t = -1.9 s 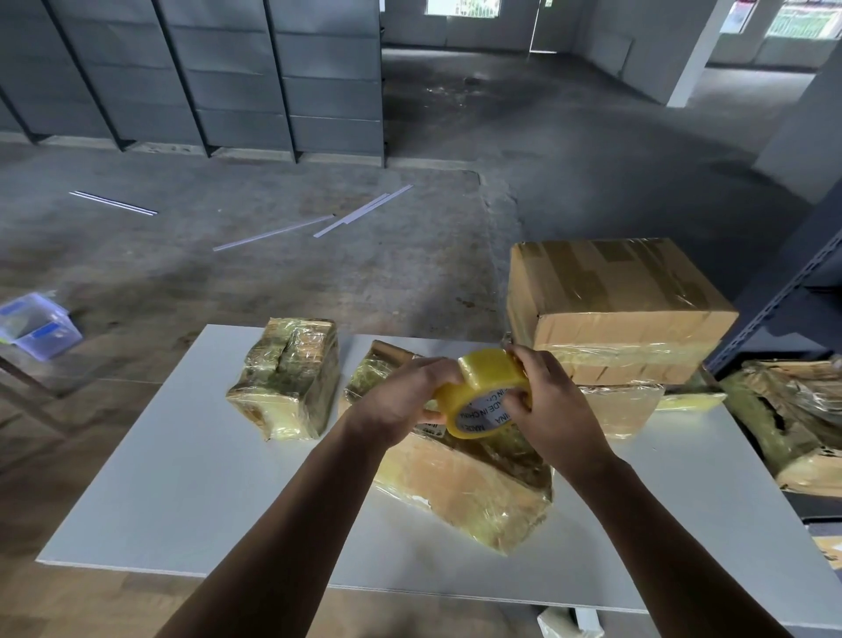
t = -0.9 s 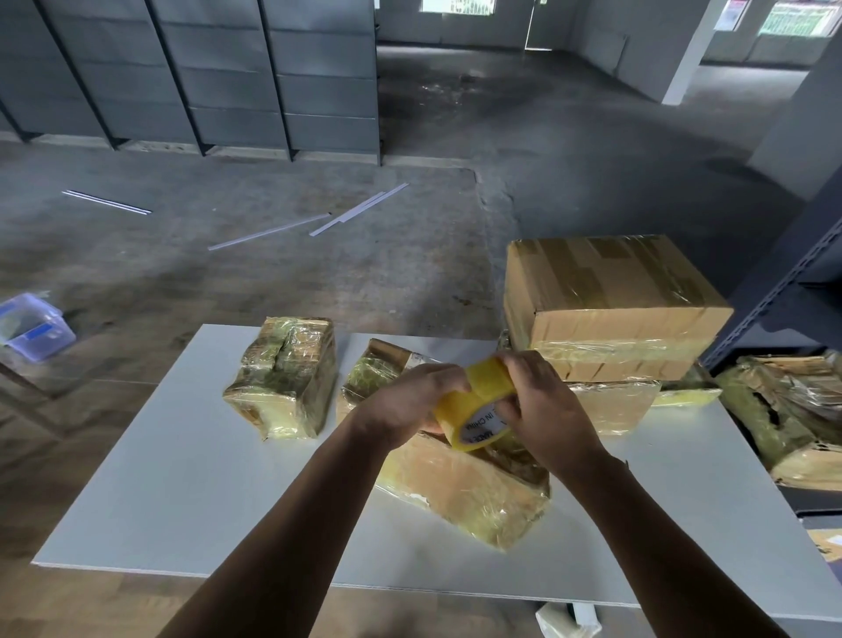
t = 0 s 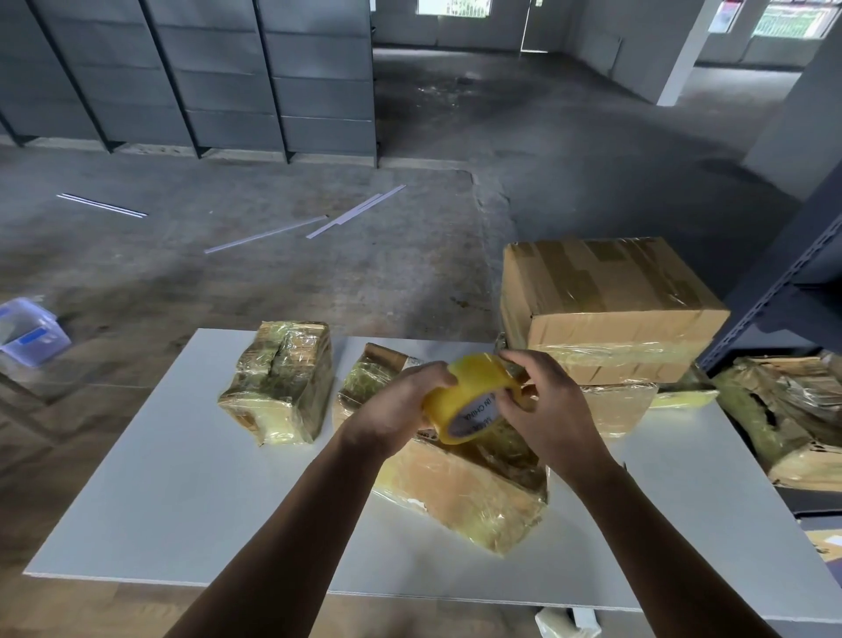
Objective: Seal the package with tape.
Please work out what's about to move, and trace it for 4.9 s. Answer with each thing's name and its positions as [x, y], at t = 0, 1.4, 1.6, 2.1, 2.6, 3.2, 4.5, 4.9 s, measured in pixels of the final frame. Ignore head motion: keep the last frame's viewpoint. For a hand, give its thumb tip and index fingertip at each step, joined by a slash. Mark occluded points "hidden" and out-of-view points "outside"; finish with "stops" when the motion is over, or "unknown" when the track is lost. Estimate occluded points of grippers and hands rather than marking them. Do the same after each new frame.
yellow packing tape roll: [470, 399] [494, 384] [487, 391] [485, 389] [488, 389] [517, 389] [520, 403] [504, 411]
left hand: [456, 376]/[470, 381] [461, 390]/[476, 384] [468, 385]/[481, 384] [471, 376]/[484, 382] [478, 387]/[494, 378] [479, 378]/[477, 372] [493, 383]/[486, 360] [502, 387]/[520, 391]
right hand: [494, 391]/[499, 353] [513, 378]/[516, 372] [496, 406]/[500, 387] [490, 412]/[485, 409] [506, 403]/[523, 387] [526, 374]/[537, 353] [532, 379]/[528, 368] [514, 383]/[515, 367]

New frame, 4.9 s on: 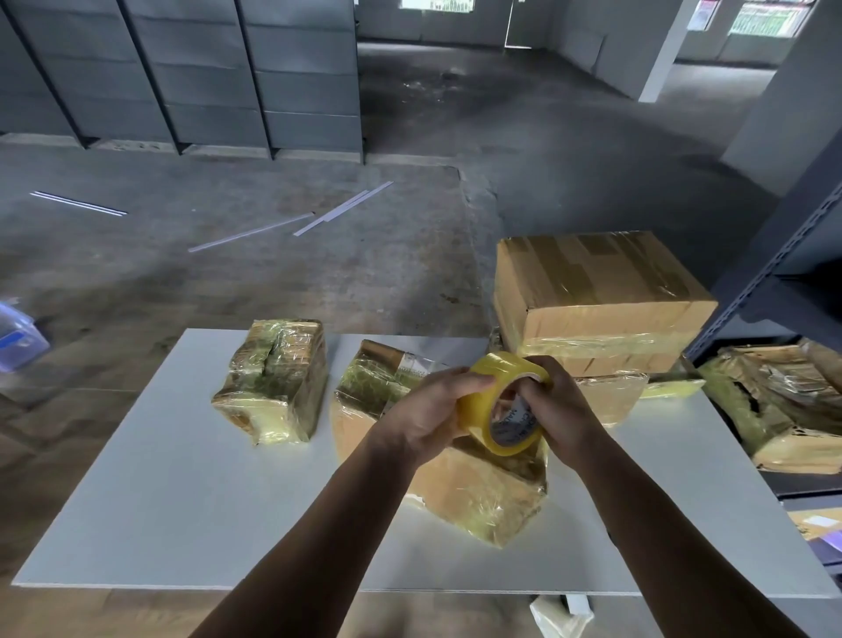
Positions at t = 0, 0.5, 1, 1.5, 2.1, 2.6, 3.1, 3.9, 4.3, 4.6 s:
yellow packing tape roll: [503, 404] [478, 385] [496, 410] [492, 415] [489, 407] [497, 394] stops
left hand: [503, 380]/[518, 384] [477, 352]/[482, 371] [481, 385]/[487, 383] [472, 395]/[485, 396] [472, 385]/[484, 383] [480, 378]/[482, 380] [477, 382]/[476, 392] [486, 371]/[483, 382] [476, 375]/[480, 386] [486, 369]/[484, 382]
right hand: [511, 377]/[512, 361] [480, 382]/[482, 371] [507, 380]/[516, 396] [500, 386]/[508, 403] [505, 386]/[510, 395] [506, 385]/[517, 391] [500, 386]/[513, 389] [510, 382]/[517, 382] [504, 380]/[514, 378] [503, 379]/[514, 380]

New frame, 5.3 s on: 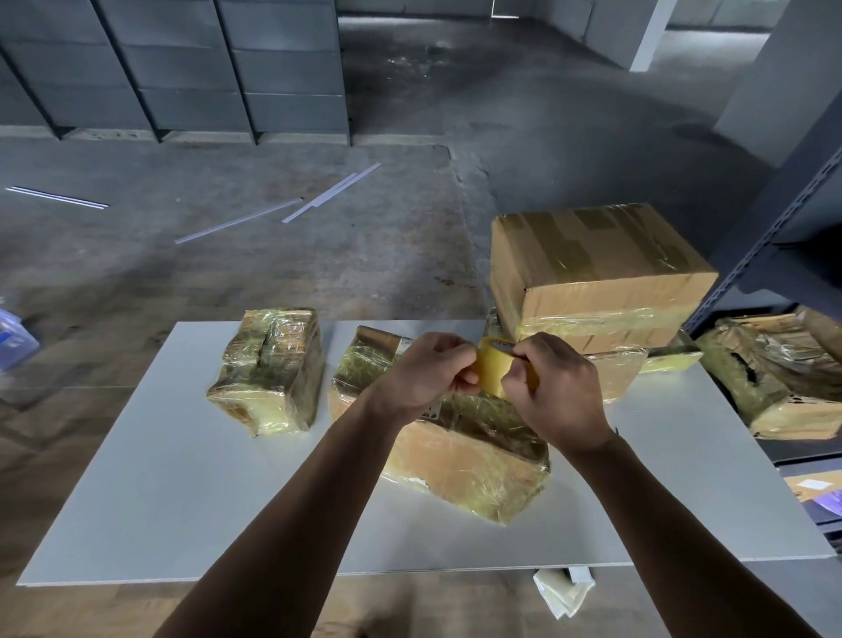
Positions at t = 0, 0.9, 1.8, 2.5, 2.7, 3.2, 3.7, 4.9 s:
yellow packing tape roll: [503, 368] [497, 374] [474, 373] [453, 385] [469, 364] [476, 345] [470, 340] [450, 353]
left hand: [474, 353]/[480, 369] [479, 361]/[480, 365] [432, 349]/[430, 358] [434, 341]/[426, 331] [423, 325]/[421, 309] [422, 328]/[416, 321] [433, 344]/[429, 334] [375, 315]/[361, 308]
right hand: [518, 361]/[519, 357] [507, 363]/[516, 365] [487, 347]/[487, 364] [471, 365]/[480, 370] [486, 343]/[497, 338] [488, 342]/[507, 312] [483, 357]/[498, 312] [445, 369]/[430, 313]

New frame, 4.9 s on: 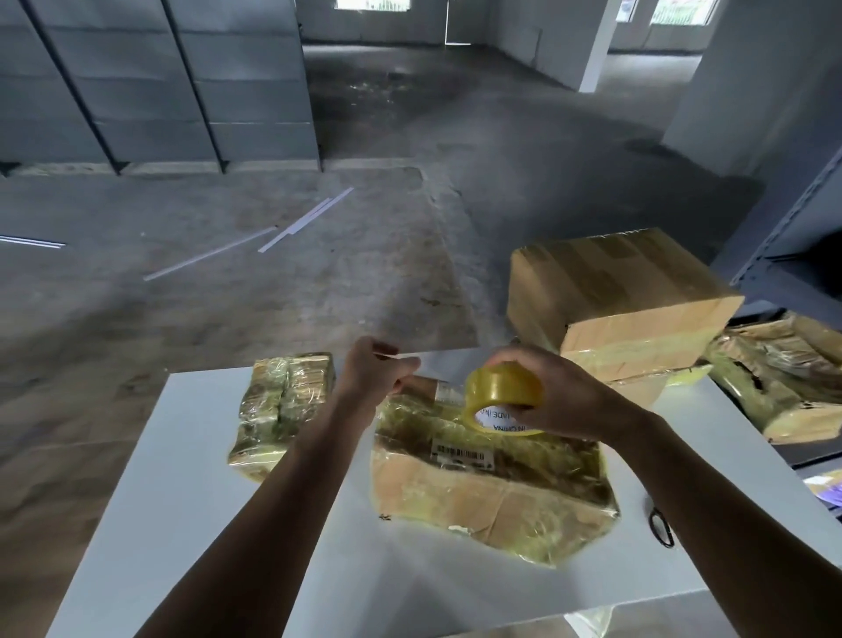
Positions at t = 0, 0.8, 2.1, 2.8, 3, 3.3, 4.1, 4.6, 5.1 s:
yellow packing tape roll: [505, 400] [487, 419] [493, 431] [490, 427] [485, 416] [491, 419] [532, 426] [566, 448] [568, 429]
left hand: [415, 362]/[400, 356] [347, 382]/[331, 376] [371, 424]/[362, 422] [410, 380]/[387, 374] [411, 389]/[382, 378] [417, 396]/[383, 380] [468, 430]/[440, 411] [467, 427]/[461, 413] [498, 425]/[485, 422]
right hand: [500, 416]/[481, 359] [458, 402]/[435, 384] [464, 412]/[434, 401] [454, 411]/[428, 367] [483, 418]/[475, 374] [489, 416]/[459, 378] [527, 441]/[510, 391] [544, 429]/[508, 403] [568, 449]/[563, 396]

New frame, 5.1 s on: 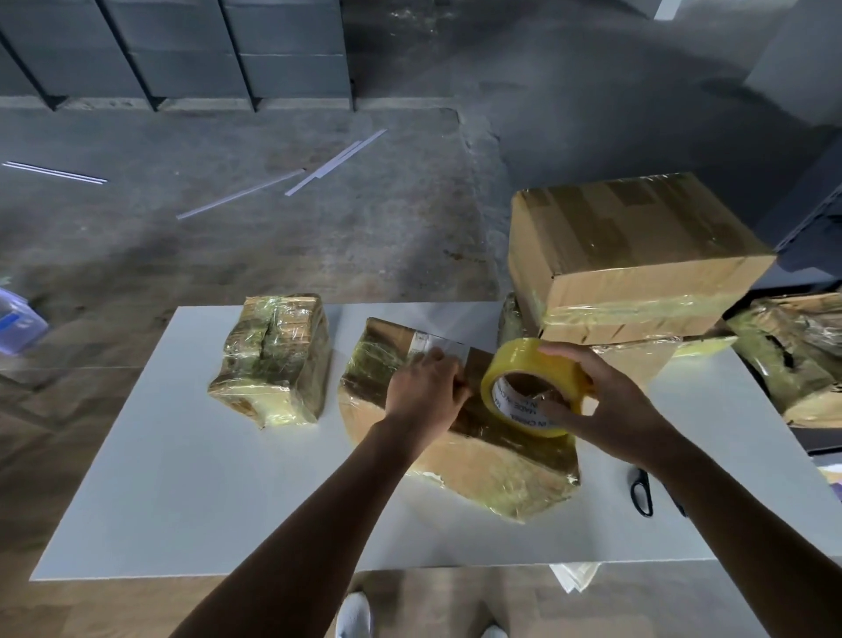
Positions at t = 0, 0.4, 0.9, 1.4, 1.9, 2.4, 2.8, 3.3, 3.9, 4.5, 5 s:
yellow packing tape roll: [534, 388] [582, 406] [582, 395] [645, 427] [644, 429] [653, 435] [672, 463] [647, 484] [605, 502] [602, 497] [599, 496]
long taped cardboard box with barcode labels: [460, 420] [464, 421] [462, 419] [462, 418] [465, 417] [467, 416] [470, 414] [495, 422] [486, 419] [490, 425] [471, 417]
left hand: [471, 378]/[459, 375] [478, 381]/[458, 374] [510, 386]/[494, 383] [514, 389]/[497, 382] [545, 398]/[520, 382] [563, 401]/[522, 381] [565, 402]/[519, 378] [569, 402]/[558, 411] [578, 429]/[547, 390] [528, 459]/[493, 389] [590, 478]/[569, 426]
right hand: [533, 409]/[534, 353] [567, 395]/[532, 354] [572, 412]/[568, 349] [639, 427]/[601, 370] [628, 417]/[592, 376] [648, 433]/[604, 384] [656, 464]/[640, 408] [627, 482]/[613, 436] [593, 494]/[572, 445] [590, 491]/[571, 446] [587, 488]/[583, 448]

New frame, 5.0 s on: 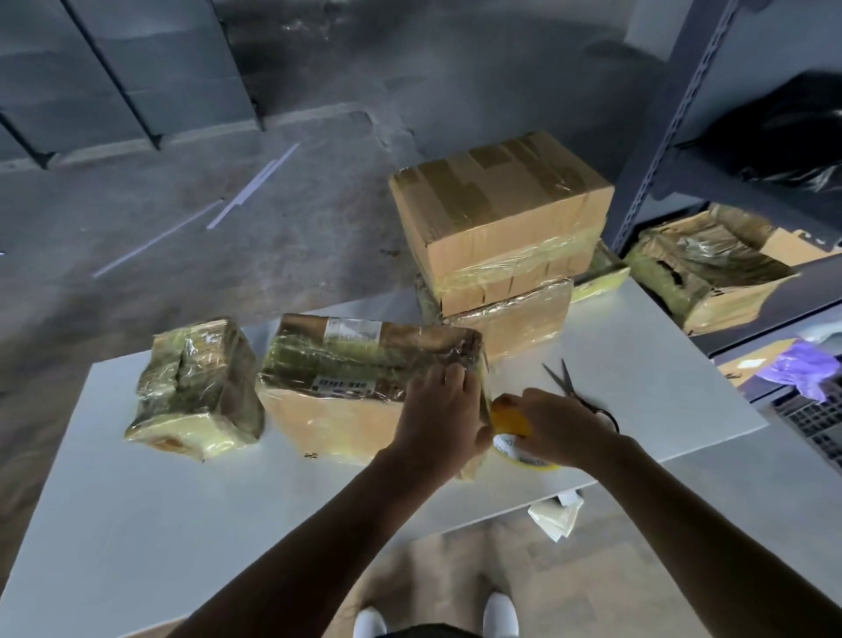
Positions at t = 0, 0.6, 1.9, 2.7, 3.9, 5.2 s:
yellow packing tape roll: [518, 435] [485, 348] [399, 320] [409, 328] [464, 354] [348, 336]
long taped cardboard box with barcode labels: [372, 392] [375, 373] [311, 374] [323, 384] [320, 383] [366, 393]
left hand: [494, 420]/[471, 379] [384, 364]/[382, 340] [263, 387]/[256, 321] [285, 379]/[329, 326] [373, 397]/[399, 332] [315, 410]/[277, 329]
right hand: [507, 431]/[499, 397] [477, 359]/[459, 298] [381, 318]/[337, 288] [409, 327]/[358, 272] [468, 357]/[424, 311] [352, 340]/[320, 281]

